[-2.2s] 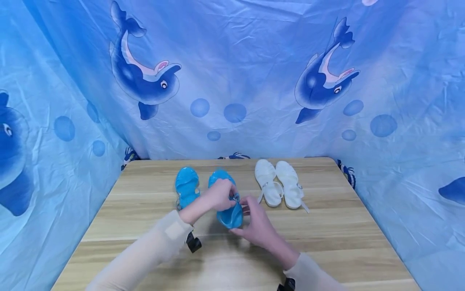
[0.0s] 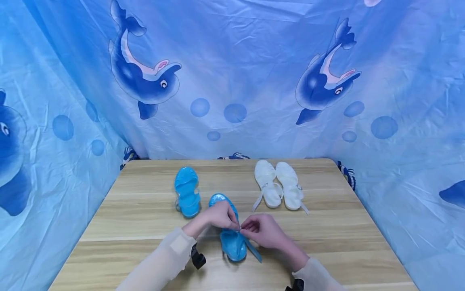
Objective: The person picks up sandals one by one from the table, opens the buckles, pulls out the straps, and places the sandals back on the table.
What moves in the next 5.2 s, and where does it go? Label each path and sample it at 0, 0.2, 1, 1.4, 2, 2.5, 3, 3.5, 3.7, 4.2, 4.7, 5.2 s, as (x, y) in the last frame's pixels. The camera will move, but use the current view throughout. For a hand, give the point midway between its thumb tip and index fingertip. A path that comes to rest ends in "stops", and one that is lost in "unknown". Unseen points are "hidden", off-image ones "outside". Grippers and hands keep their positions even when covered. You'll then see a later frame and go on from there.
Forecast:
left hand: (233, 232) (232, 232) (232, 236) (231, 234) (232, 233) (234, 232) (233, 232) (233, 231) (232, 230) (234, 225) (235, 216) (233, 218)
right hand: (236, 233) (235, 234) (233, 236) (233, 236) (233, 234) (233, 234) (233, 235) (233, 235) (233, 235) (235, 230) (235, 222) (235, 223)

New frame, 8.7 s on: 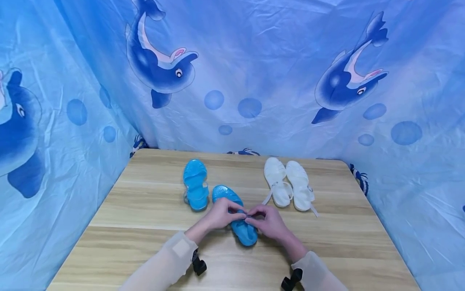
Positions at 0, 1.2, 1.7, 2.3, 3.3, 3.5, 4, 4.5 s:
left hand: (243, 216) (241, 217) (240, 216) (238, 214) (237, 210) (237, 209) (242, 205) (237, 222)
right hand: (242, 219) (242, 220) (241, 221) (243, 219) (243, 218) (244, 218) (249, 211) (250, 205)

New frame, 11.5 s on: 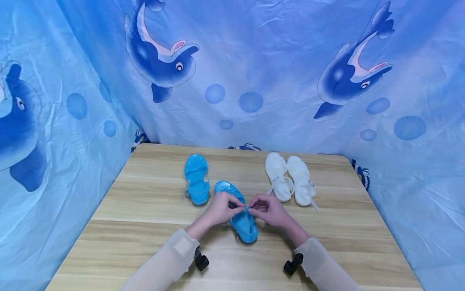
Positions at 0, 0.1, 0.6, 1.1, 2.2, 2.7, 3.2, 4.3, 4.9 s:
blue jelly sandal: (238, 212) (237, 212) (238, 212) (238, 212) (238, 212) (237, 204) (226, 181) stops
white sandal: (279, 176) (279, 176) (279, 176) (279, 176) (279, 176) (279, 176) (279, 176) (279, 176) (271, 181)
left hand: (241, 210) (242, 209) (242, 209) (242, 210) (237, 189) (235, 179) (229, 163) (267, 167) (258, 170)
right hand: (245, 210) (245, 211) (245, 211) (246, 211) (244, 220) (236, 223) (224, 196) (279, 197) (272, 212)

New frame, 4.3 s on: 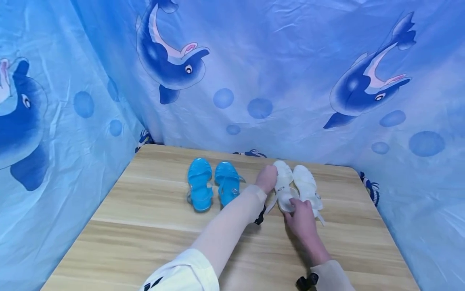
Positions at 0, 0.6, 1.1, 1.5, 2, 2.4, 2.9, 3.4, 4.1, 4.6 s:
white sandal: (285, 186) (276, 192) (265, 224) stops
left hand: (272, 176) (263, 179) (251, 213) (259, 232) (260, 238) stops
right hand: (284, 208) (276, 225) (265, 260) (265, 227) (259, 233) (258, 236) stops

